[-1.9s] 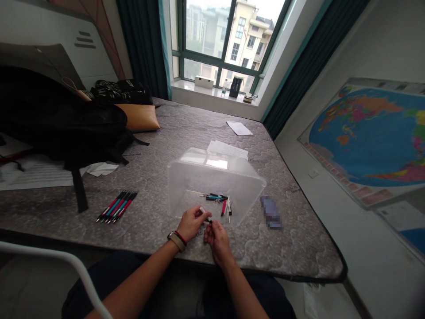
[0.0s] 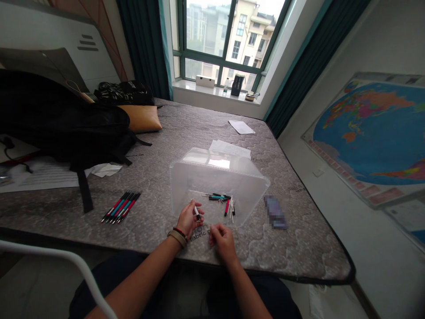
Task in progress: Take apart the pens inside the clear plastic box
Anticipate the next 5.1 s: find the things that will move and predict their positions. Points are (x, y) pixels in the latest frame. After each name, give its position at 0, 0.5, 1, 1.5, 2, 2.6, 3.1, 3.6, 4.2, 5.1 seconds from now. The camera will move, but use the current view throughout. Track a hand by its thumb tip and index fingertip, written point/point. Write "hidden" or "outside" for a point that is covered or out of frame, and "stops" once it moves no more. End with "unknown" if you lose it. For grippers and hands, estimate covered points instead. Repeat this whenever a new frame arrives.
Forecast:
white pen: (197, 214) (213, 222) (213, 226) (208, 213) (196, 206) (209, 211) (208, 218) (237, 201) (231, 203) (231, 203)
left hand: (195, 200)/(200, 205) (216, 223)/(215, 227) (207, 221)/(216, 224) (200, 213)/(210, 213) (202, 203)/(202, 208) (205, 212)/(211, 211) (210, 221)/(220, 216) (209, 214)/(210, 206) (203, 223)/(206, 223) (134, 207)/(136, 202)
right hand: (213, 225)/(213, 233) (224, 219)/(215, 223) (217, 222)/(209, 230) (216, 222)/(211, 230) (208, 218)/(208, 208) (212, 214)/(212, 209) (209, 221)/(206, 215) (226, 211)/(238, 201) (207, 226)/(201, 222) (203, 231)/(201, 229)

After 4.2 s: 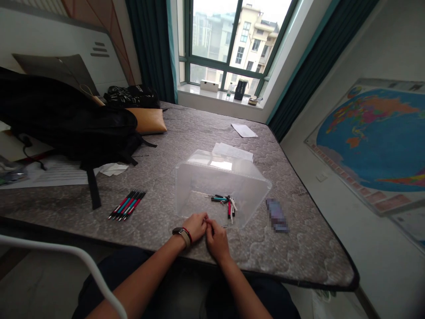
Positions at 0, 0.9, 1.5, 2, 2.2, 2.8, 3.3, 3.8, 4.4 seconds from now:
red pen: (134, 206) (139, 201) (145, 201) (191, 233) (198, 230) (201, 231) (202, 233) (200, 229) (195, 225)
left hand: (207, 222)/(210, 223) (142, 205)/(143, 200) (147, 207)/(146, 204) (184, 236)/(189, 234) (194, 231)/(200, 230) (202, 230)/(198, 237) (201, 233)/(199, 235) (199, 232)/(197, 231) (197, 227)/(196, 229)
right hand: (211, 226)/(205, 222) (207, 230)/(204, 229) (207, 231)/(205, 230) (211, 221)/(211, 232) (209, 221)/(211, 235) (207, 222)/(210, 235) (206, 223)/(211, 237) (207, 226)/(210, 229) (220, 222)/(218, 229)

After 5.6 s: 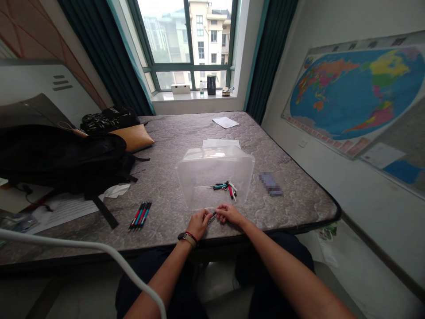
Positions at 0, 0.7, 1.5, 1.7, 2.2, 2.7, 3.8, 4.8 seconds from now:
red pen: (212, 215) (211, 215) (210, 218) (210, 216) (209, 213) (203, 212) (200, 212) (207, 217)
left hand: (211, 214)/(210, 219) (211, 216)/(211, 220) (212, 218)/(211, 222) (210, 216)/(210, 219) (209, 214)/(210, 220) (204, 209)/(207, 215) (202, 209)/(204, 215) (208, 217)/(209, 218)
right hand: (215, 211)/(217, 212) (215, 211)/(217, 216) (216, 212)/(218, 212) (219, 209)/(220, 208) (222, 205)/(223, 206) (220, 210)/(222, 208) (218, 214)/(221, 214) (221, 210)/(223, 211)

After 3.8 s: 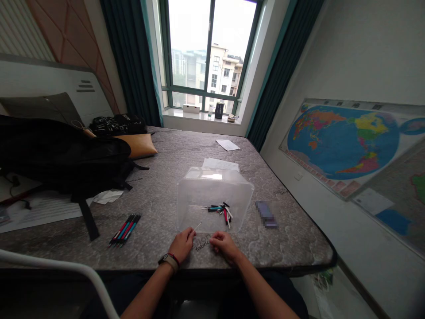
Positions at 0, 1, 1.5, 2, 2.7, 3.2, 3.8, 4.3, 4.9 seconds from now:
red pen: (191, 235) (198, 242) (191, 230) (198, 241) (206, 240) (208, 234) (215, 227) stops
left hand: (194, 232)/(195, 239) (199, 242)/(200, 244) (193, 231)/(196, 229) (197, 226)/(195, 230) (203, 232)/(204, 246) (198, 231)/(203, 239) (203, 236)/(205, 233) (199, 231)/(197, 232) (191, 233)/(192, 230)
right hand: (211, 240)/(214, 241) (214, 236)/(216, 238) (215, 237)/(218, 228) (201, 248)/(200, 249) (212, 236)/(211, 235) (219, 232)/(218, 231) stops

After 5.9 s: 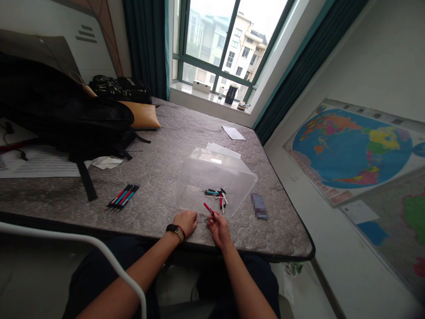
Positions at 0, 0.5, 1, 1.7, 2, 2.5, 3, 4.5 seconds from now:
left hand: (195, 221)/(195, 222) (192, 205)/(191, 205) (179, 198)/(175, 201) (200, 204)/(198, 200) (203, 215)/(202, 211) (200, 209)/(200, 212) (200, 211)/(201, 211) (201, 208)/(195, 216)
right hand: (215, 214)/(215, 213) (215, 214)/(215, 213) (214, 214)/(214, 213) (212, 214)/(212, 214) (210, 214)/(207, 215) (211, 212)/(205, 217) (209, 212)/(203, 220) (211, 212)/(207, 220)

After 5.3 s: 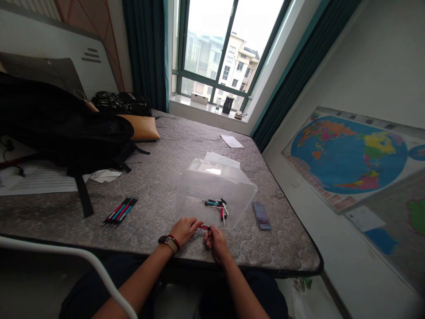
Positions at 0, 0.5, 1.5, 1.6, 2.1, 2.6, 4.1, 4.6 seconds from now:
red pen: (204, 227) (205, 226) (194, 212) (193, 211) (197, 212) (208, 231) (226, 228) (226, 228)
left hand: (202, 222)/(197, 230) (201, 222)/(197, 228) (192, 211)/(192, 221) (190, 210)/(192, 221) (194, 211)/(195, 223) (208, 229)/(203, 242) (200, 221)/(197, 216) (202, 236)/(206, 232)
right hand: (212, 224)/(208, 234) (213, 224)/(209, 234) (208, 227)/(205, 239) (207, 227)/(205, 239) (212, 226)/(206, 227) (210, 228)/(208, 230) (206, 232)/(205, 231) (202, 236)/(202, 236)

